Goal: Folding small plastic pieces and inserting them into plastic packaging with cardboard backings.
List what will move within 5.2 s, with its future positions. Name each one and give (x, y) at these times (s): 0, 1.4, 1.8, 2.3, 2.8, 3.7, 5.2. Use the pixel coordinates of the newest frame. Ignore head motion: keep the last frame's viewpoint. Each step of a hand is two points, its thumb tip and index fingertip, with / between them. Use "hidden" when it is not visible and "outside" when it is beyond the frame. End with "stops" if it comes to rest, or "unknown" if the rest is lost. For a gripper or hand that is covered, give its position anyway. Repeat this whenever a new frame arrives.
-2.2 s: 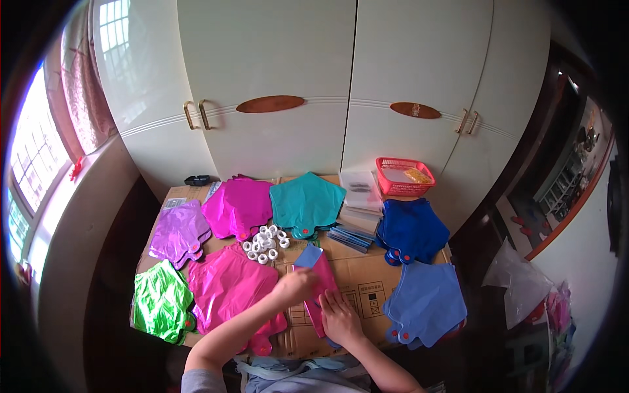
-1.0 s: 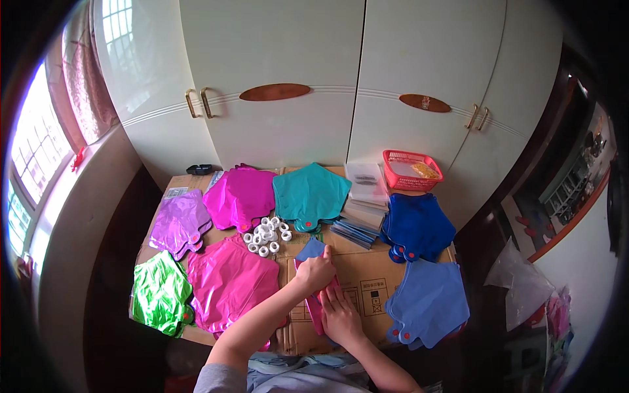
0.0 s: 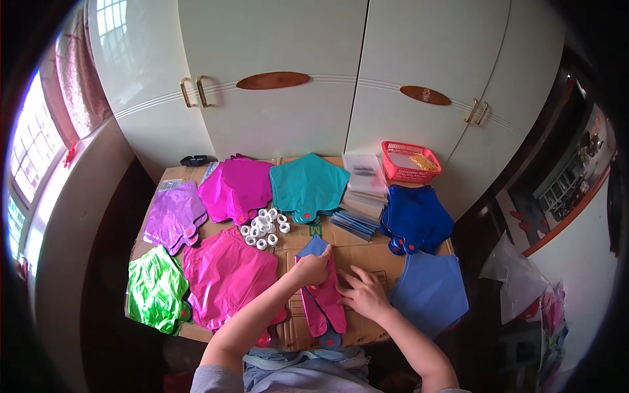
pink and blue foil balloon bundle: (320, 291) (320, 290) (318, 284) (317, 283) (318, 283) (326, 303) (338, 315)
left hand: (324, 272)/(326, 244) (307, 278)/(292, 244) (308, 292)/(294, 282) (308, 294)/(295, 287) (309, 296)/(295, 292) (306, 303)/(311, 297) (315, 333)/(317, 300)
right hand: (340, 301)/(340, 287) (321, 314)/(319, 301) (326, 314)/(320, 300) (321, 311)/(319, 299) (322, 309)/(324, 302) (324, 310)/(327, 294) (341, 294)/(328, 287)

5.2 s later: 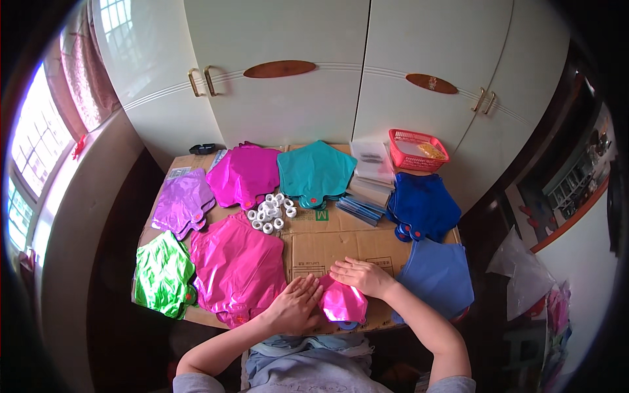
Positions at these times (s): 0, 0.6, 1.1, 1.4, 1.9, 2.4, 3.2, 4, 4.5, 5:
pink and blue foil balloon bundle: (342, 301) (342, 299) (338, 323) (338, 321) (331, 304) (332, 303) (338, 291) (341, 293) stops
left hand: (319, 318)/(321, 285) (323, 333)/(331, 293) (318, 340)/(328, 325) (316, 329)/(323, 318) (308, 304)/(309, 302) (312, 303)/(309, 302) (322, 288)/(319, 286) (316, 289)/(317, 285) (316, 299)/(316, 296) (313, 303)/(318, 291)
right hand: (346, 279)/(333, 273) (355, 298)/(335, 285) (358, 328)/(337, 310) (356, 320)/(353, 310) (355, 296)/(348, 295) (352, 298)/(353, 292) (351, 280)/(352, 280) (353, 270)/(350, 270) (347, 285)/(341, 272) (348, 288)/(344, 279)

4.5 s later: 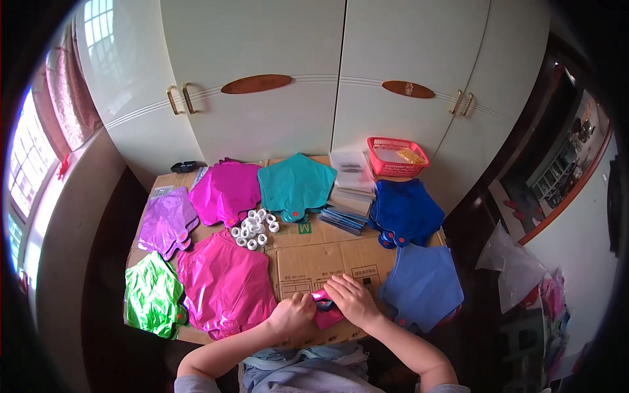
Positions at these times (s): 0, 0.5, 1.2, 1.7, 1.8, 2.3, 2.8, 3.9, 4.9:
pink and blue foil balloon bundle: (327, 308) (326, 308) (324, 307) (324, 309) (324, 308) (323, 308) (325, 312) (330, 331) (317, 302)
cardboard backing with blue flap: hidden hidden hidden hidden hidden (337, 225) (334, 232) (328, 227) (321, 299)
left hand: (306, 312)/(305, 308) (303, 316)/(307, 304) (302, 282)/(310, 275) (341, 233)/(339, 231) (342, 234)/(340, 232) (327, 231)/(329, 229) (322, 241)/(321, 240) (316, 237)/(321, 234) (292, 296)/(290, 293)
right hand: (334, 296)/(328, 284) (336, 299)/(332, 290) (333, 305)/(330, 295) (333, 307)/(322, 297) (332, 307)/(323, 296) (329, 312)/(321, 295) (324, 324)/(324, 299) (335, 343)/(330, 320) (318, 300)/(314, 289)

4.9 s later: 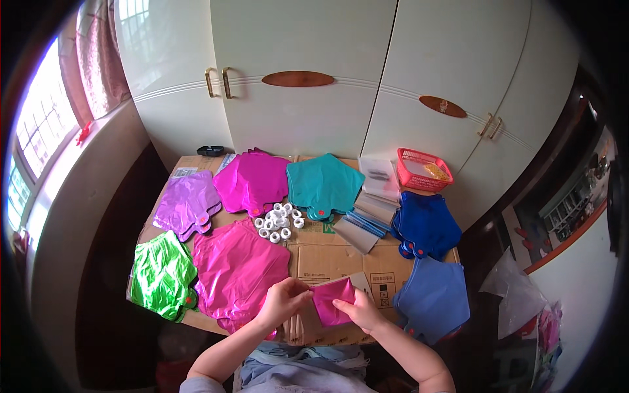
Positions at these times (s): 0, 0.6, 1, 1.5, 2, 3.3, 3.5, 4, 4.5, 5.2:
pink and blue foil balloon bundle: (333, 302) (337, 303) (337, 304) (343, 293) (343, 292) (323, 304) (323, 304) (328, 306) stops
left hand: (310, 293)/(307, 290) (314, 288)/(317, 289) (317, 287)/(319, 292) (323, 310)/(322, 304) (323, 315)/(321, 316) (301, 328)/(306, 317) (306, 330)/(310, 316) (312, 336)/(315, 318) (313, 341)/(328, 321) (324, 352)/(336, 321)
right hand: (334, 300)/(331, 289) (338, 300)/(335, 289) (337, 302)/(335, 290) (343, 293)/(342, 284) (343, 291)/(343, 281) (324, 305)/(340, 277) (323, 308)/(338, 276) (331, 310)/(329, 284) (337, 324)/(327, 287) (335, 300)/(326, 282)

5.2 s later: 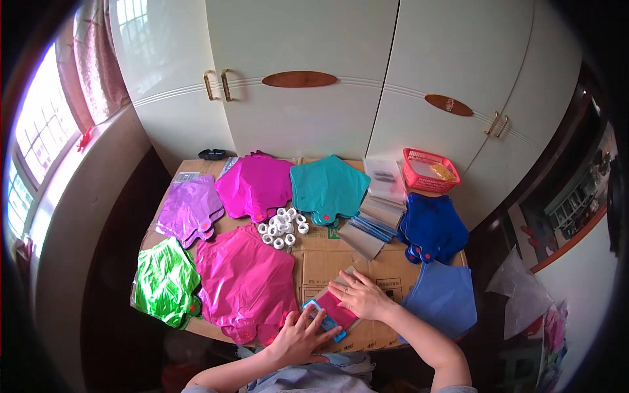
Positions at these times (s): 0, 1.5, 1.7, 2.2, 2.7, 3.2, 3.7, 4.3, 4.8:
small white ribbon roll: hidden (338, 282) (336, 295) hidden hidden hidden hidden hidden hidden
left hand: (328, 359)/(341, 328) (344, 356)/(353, 324) (343, 356)/(353, 325) unknown
right hand: (340, 307)/(331, 289) (336, 293)/(340, 276) (336, 299)/(339, 290) (339, 305)/(336, 300) (335, 298)/(346, 294) (315, 285)/(303, 266) (326, 260)/(320, 242) (382, 200)/(384, 201) (387, 209)/(385, 197)

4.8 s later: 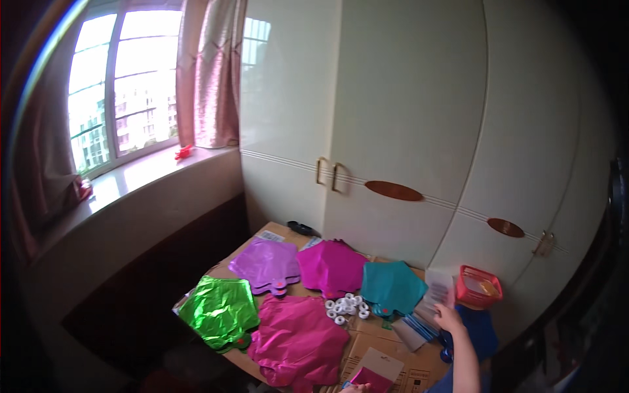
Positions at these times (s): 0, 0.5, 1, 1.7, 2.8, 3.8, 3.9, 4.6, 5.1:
pink and blue foil balloon bundle: (371, 380) (370, 381) (372, 378) (371, 380) outside outside (361, 391) (365, 386) (373, 390)
cardboard backing with blue flap: (375, 371) (374, 370) (377, 370) (376, 372) (366, 387) (368, 388) (372, 386) (376, 384) (380, 384)
clear plastic packaging bag: (439, 292) (438, 291) (435, 302) hidden (415, 371) (399, 366) stops
left hand: outside outside outside outside/(371, 389) outside outside outside outside outside
right hand: (435, 315)/(436, 305) (448, 306)/(452, 303) (445, 312)/(449, 311) (406, 385)/(408, 385) (402, 389)/(403, 387) (375, 392)/outside (375, 391)/(376, 392) (369, 380)/(370, 382) outside/(379, 389)

